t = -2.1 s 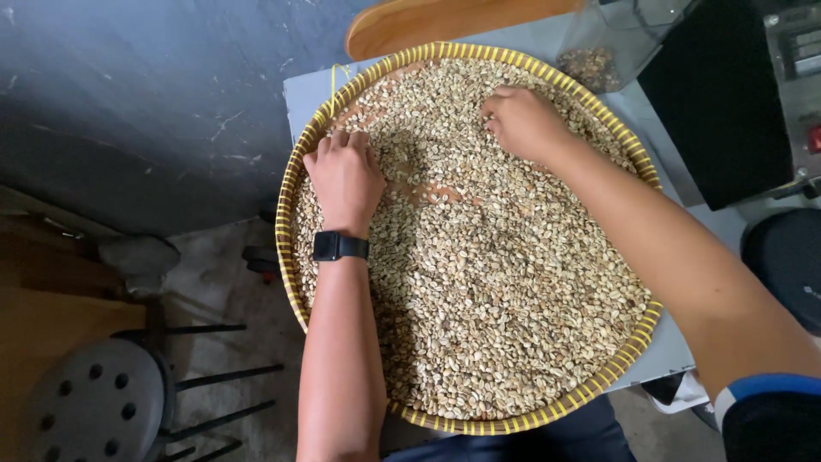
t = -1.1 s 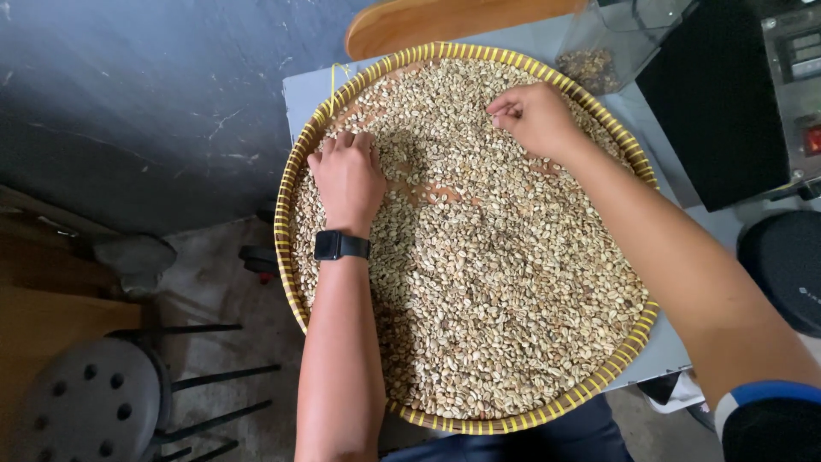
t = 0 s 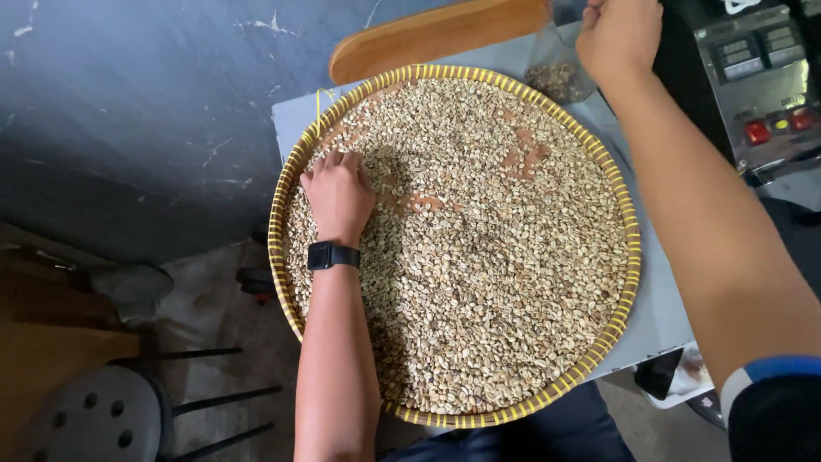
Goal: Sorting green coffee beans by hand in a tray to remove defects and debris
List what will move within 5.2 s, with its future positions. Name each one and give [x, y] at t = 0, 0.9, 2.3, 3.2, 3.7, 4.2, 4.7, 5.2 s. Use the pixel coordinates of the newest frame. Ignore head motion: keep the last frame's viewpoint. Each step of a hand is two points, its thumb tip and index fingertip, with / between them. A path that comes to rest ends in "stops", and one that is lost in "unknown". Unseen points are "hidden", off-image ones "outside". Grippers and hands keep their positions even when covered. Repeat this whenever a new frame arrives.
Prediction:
left hand: [359, 169]/[358, 163] [364, 175]/[361, 164] [367, 173]/[363, 164] [406, 172]/[377, 141] [411, 182]/[393, 148] [444, 197]/[448, 180] [408, 180]/[409, 166] [381, 176]/[363, 150]
right hand: [593, 8]/[596, 13] [463, 147]/[457, 144] [484, 126]/[478, 126] [490, 142]/[481, 142] [488, 151]/[480, 150] [481, 164]/[483, 164] [481, 149]/[483, 152] [484, 133]/[478, 128]

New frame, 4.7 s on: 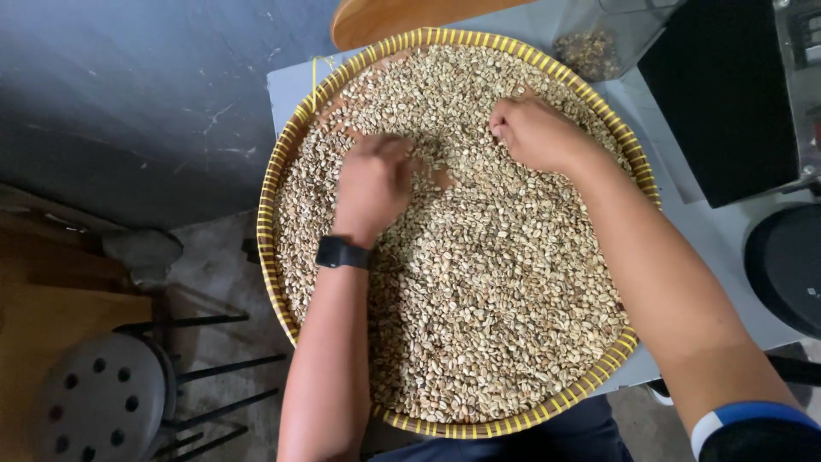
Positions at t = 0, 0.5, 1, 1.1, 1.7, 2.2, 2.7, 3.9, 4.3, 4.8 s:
left hand: [414, 165]/[415, 150] [385, 157]/[367, 126] [484, 196]/[470, 148] [501, 216]/[506, 178] [385, 152]/[386, 143] [374, 159]/[370, 142] [384, 152]/[381, 134] [424, 164]/[421, 135] [438, 161]/[452, 155] [405, 153]/[413, 142]
right hand: [498, 132]/[500, 134] [503, 114]/[497, 107] [503, 109]/[500, 102] [504, 109]/[503, 103] [481, 138]/[479, 137] [488, 158]/[485, 157] [488, 157]/[486, 157] [505, 114]/[498, 114] [506, 114]/[499, 113] [533, 71]/[531, 70]

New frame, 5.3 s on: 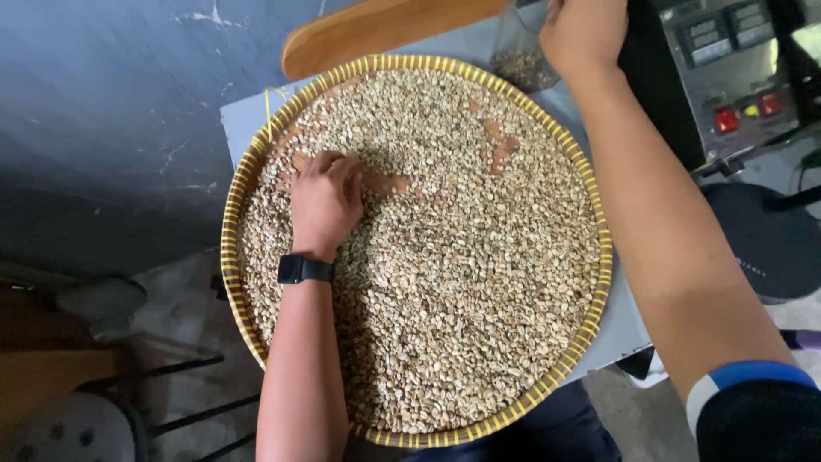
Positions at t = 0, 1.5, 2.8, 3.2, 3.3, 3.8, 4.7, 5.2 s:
right hand: [556, 1]/[564, 13] [534, 19]/[537, 21] [498, 68]/[486, 73] [543, 19]/[526, 11] [523, 44]/[506, 39] [454, 104]/[434, 83] [488, 41]/[489, 41] [536, 27]/[536, 24]

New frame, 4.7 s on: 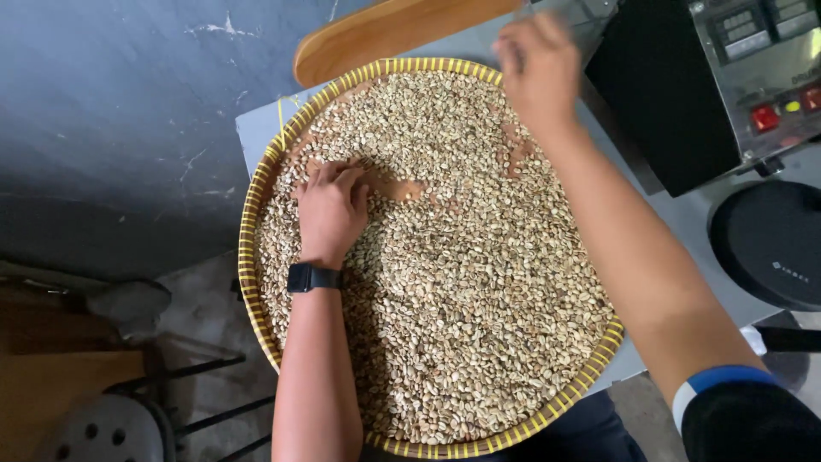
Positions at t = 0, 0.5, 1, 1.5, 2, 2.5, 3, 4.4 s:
left hand: [362, 187]/[363, 171] [363, 187]/[363, 170] [364, 187]/[364, 171] [364, 187]/[363, 172] [365, 187]/[364, 172] [364, 187]/[366, 175] [365, 189]/[375, 176] [318, 181]/[313, 171]
right hand: [502, 43]/[503, 42] [553, 26]/[553, 23] [475, 130]/[462, 134] [473, 124]/[463, 123] [504, 50]/[500, 51] [573, 16]/[587, 44] [452, 125]/[433, 103] [392, 268]/[366, 276]

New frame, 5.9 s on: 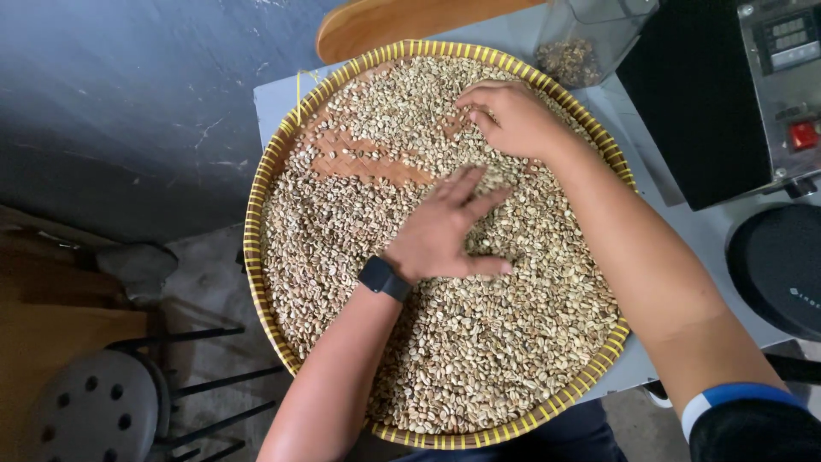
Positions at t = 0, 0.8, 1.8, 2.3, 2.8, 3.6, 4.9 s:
left hand: [511, 268]/[514, 188] [485, 219]/[490, 211] [375, 172]/[377, 176] [359, 170]/[327, 144] [397, 173]/[368, 145] [390, 178]/[393, 168] [385, 181]/[390, 171]
right hand: [474, 117]/[452, 105] [474, 125]/[468, 121] [449, 161]/[446, 162] [438, 172]/[439, 173] [474, 154]/[449, 151] [468, 190]/[458, 186] [524, 215]/[519, 213]

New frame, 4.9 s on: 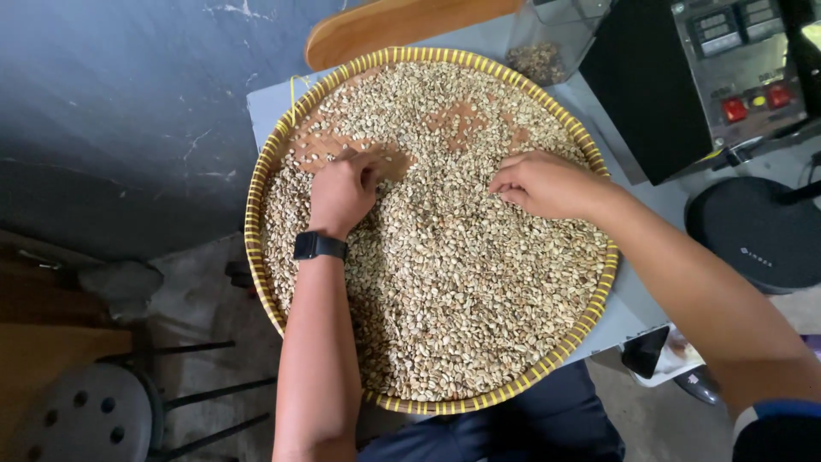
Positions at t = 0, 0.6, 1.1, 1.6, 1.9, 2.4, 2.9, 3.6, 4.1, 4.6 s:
right hand: [505, 196]/[500, 195] [496, 198]/[496, 199] [506, 151]/[502, 156] unknown

